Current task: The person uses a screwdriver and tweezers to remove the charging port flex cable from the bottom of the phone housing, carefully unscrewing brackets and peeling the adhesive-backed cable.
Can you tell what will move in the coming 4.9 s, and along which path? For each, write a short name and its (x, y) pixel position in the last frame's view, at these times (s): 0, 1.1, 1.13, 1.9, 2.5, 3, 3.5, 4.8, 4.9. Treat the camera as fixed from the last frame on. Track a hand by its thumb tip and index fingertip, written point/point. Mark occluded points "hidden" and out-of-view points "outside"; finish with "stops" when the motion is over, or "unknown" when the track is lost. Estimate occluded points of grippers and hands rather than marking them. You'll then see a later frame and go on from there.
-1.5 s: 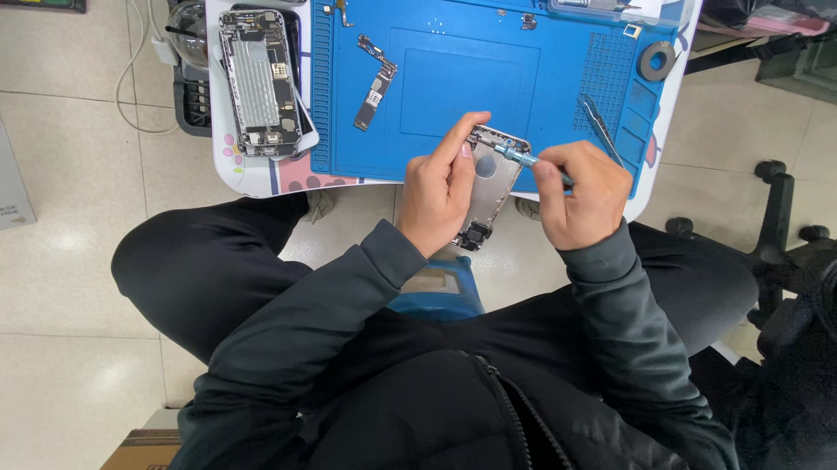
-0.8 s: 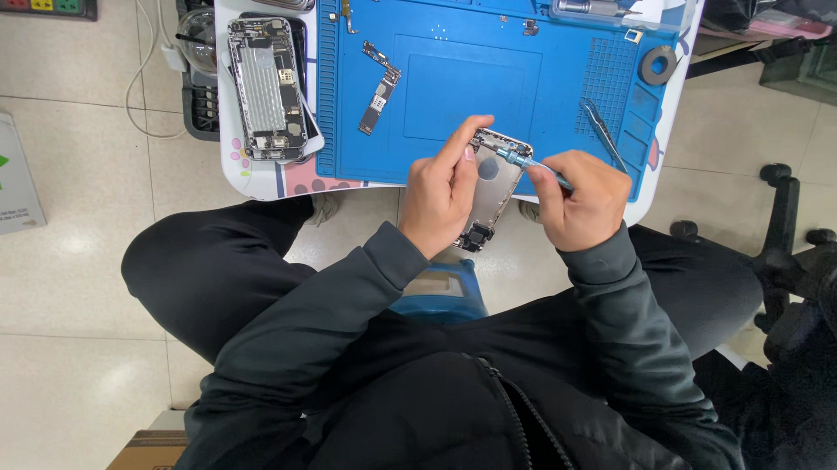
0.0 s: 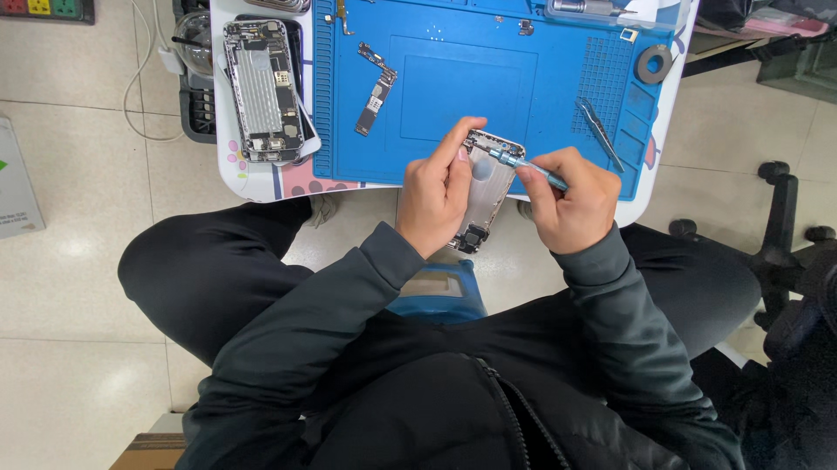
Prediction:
silver phone back housing: (485, 192) (469, 170) (469, 166) (490, 116) (482, 128) (482, 116) (489, 124) (492, 134) (491, 133)
light blue precision screwdriver: (526, 167) (594, 150) (600, 145) (571, 144) (551, 118) (507, 159) (487, 162) stops
left hand: (456, 153)/(482, 118) (440, 134)/(449, 100) (438, 132)/(445, 98) (434, 117)/(439, 91) (457, 138)/(460, 125) (441, 119)/(456, 110) (448, 126)/(456, 140) (453, 133)/(470, 135) (452, 131)/(469, 135)
right hand: (524, 163)/(533, 169) (579, 141)/(593, 135) (585, 140)/(594, 135) (538, 132)/(537, 124) (529, 105)/(520, 93) (480, 148)/(482, 134) (479, 149)/(475, 155) (470, 156)/(478, 160) (472, 154)/(478, 160)

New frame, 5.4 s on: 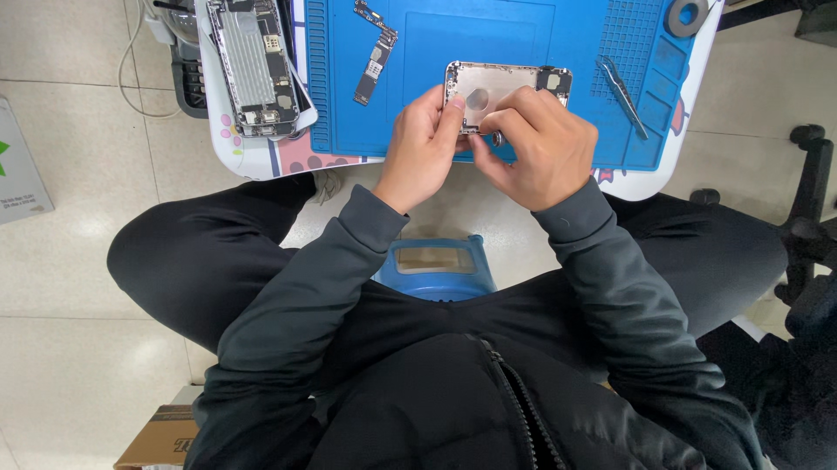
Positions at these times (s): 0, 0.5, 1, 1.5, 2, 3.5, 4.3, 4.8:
silver phone back housing: (507, 99) (518, 91) (528, 94) (530, 93) (529, 99) (520, 90) (484, 109) (480, 98)
light blue precision screwdriver: (498, 137) (533, 133) (520, 149) (533, 147) (521, 147) (588, 125) (556, 113) (539, 101)
left hand: (462, 99)/(482, 101) (464, 94)/(478, 104) (490, 118)/(495, 71) (486, 116)/(493, 73) (485, 121)/(494, 82) (483, 121)/(479, 67) (472, 98)/(447, 68) (442, 80)/(410, 39)
right hand: (482, 125)/(489, 130) (516, 123)/(512, 117) (508, 122)/(501, 125) (503, 118)/(512, 121) (506, 120)/(510, 126) (561, 94)/(564, 92) (523, 99)/(520, 91) (517, 88)/(512, 88)

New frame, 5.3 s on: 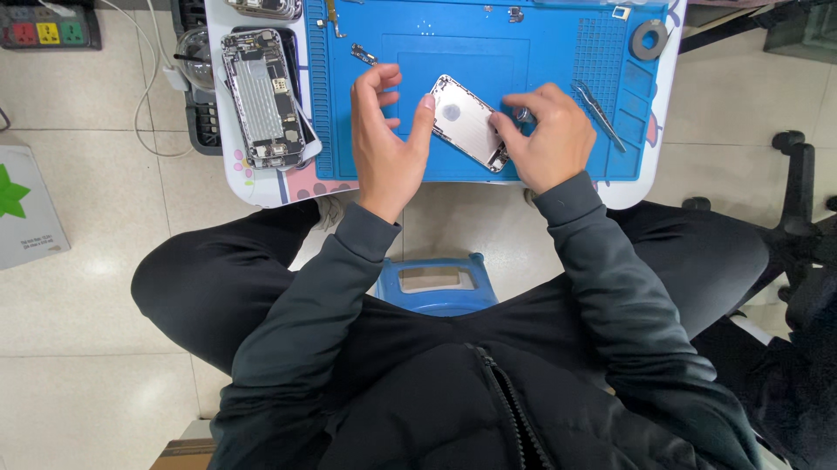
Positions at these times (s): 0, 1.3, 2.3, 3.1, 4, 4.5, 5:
light blue precision screwdriver: (523, 116) (597, 18) (585, 32) (564, 33) (545, 74) (569, 74) (590, 67)
left hand: (427, 101)/(398, 73) (441, 111)/(425, 83) (450, 115)/(435, 86) (482, 115)/(471, 90) (484, 89)/(490, 79) (497, 105)/(496, 89) (506, 116)/(505, 117)
right hand: (493, 111)/(504, 102) (589, 14)/(589, 28) (579, 34)/(577, 34) (569, 40)/(578, 46) (493, 80)/(519, 67) (500, 90)/(521, 77) (567, 46)/(565, 97)

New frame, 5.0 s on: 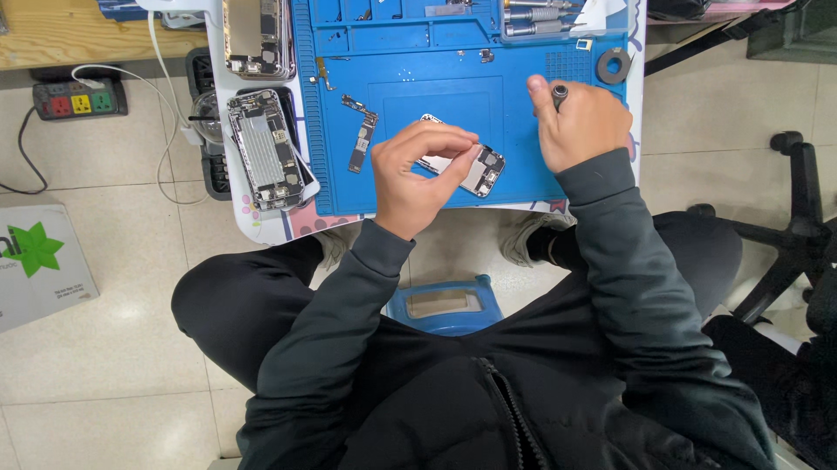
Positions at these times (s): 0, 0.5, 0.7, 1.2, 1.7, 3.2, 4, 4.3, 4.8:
light blue precision screwdriver: (558, 95) (571, 110) (556, 119) (547, 124) (542, 125) (514, 124) (497, 133) (498, 133) (485, 147)
left hand: (476, 148)/(474, 149) (474, 147)/(471, 148) (473, 147)/(469, 147) (474, 147)/(472, 145) (474, 147)/(472, 148) (449, 192)/(437, 194) (443, 188)/(440, 185) stops
right hand: (534, 80)/(541, 124) (535, 107)/(535, 99) (521, 111)/(521, 117) (512, 120)/(516, 127) (506, 121)/(508, 128) (491, 122)/(486, 124) (474, 136)/(469, 139) (476, 138)/(471, 139) (460, 152)/(458, 151)

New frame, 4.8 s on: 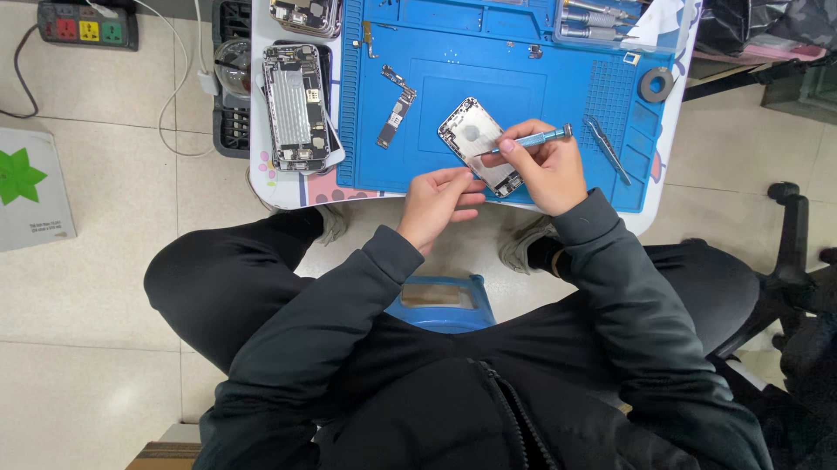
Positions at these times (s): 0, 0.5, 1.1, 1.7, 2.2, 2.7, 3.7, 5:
silver phone back housing: (483, 146) (498, 132) (483, 142) (488, 164) (509, 185) (508, 174) (505, 168) (504, 168)
light blue precision screwdriver: (526, 141) (547, 142) (541, 172) (583, 152) (595, 130) (569, 136) (556, 137) (555, 136)
left hand: (471, 174)/(469, 173) (460, 129)/(469, 116) (457, 139)/(468, 110) (452, 152)/(464, 130) (491, 154)/(515, 142) (495, 149)/(493, 138) (480, 148)/(483, 134) (477, 144)/(475, 152)
right hand: (500, 142)/(497, 141) (520, 136)/(518, 137) (517, 161)/(508, 161) (557, 140)/(566, 137) (560, 126)/(571, 121) (535, 131)/(550, 136) (524, 136)/(540, 137) (524, 135)/(539, 136)

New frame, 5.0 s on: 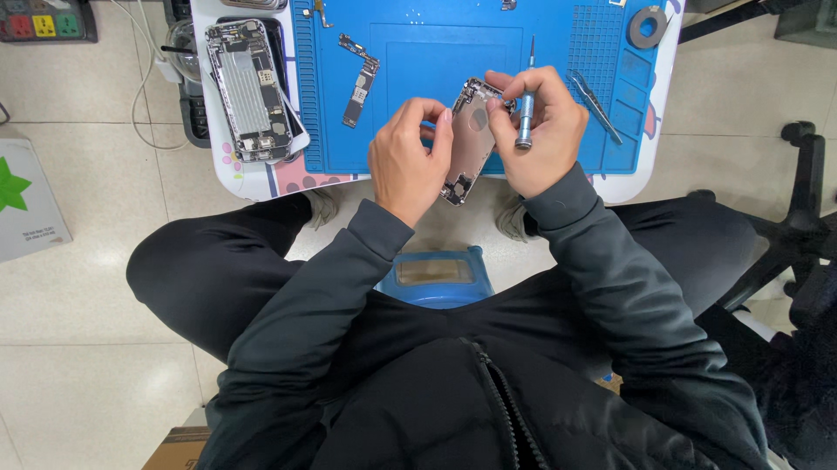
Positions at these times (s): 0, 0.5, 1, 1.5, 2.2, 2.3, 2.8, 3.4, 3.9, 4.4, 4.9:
light blue precision screwdriver: (527, 99) (524, 102) (524, 101) (524, 100) (523, 101) (523, 102) (525, 102) (528, 101) (545, 94) stops
left hand: (444, 115)/(444, 123) (446, 119)/(443, 129) (450, 120)/(439, 132) (450, 117)/(439, 129) (451, 116)/(442, 129) (452, 115)/(441, 129) (454, 115)/(451, 121) (456, 119)/(463, 106) (463, 127)/(470, 90) (460, 120)/(464, 104) (452, 120)/(464, 105)
right hand: (493, 100)/(509, 100) (491, 103)/(506, 103) (493, 103)/(506, 102) (494, 104)/(506, 104) (494, 105)/(505, 105) (494, 107)/(506, 107) (493, 104)/(505, 104) (496, 103)/(509, 102) (510, 92)/(525, 96) stops

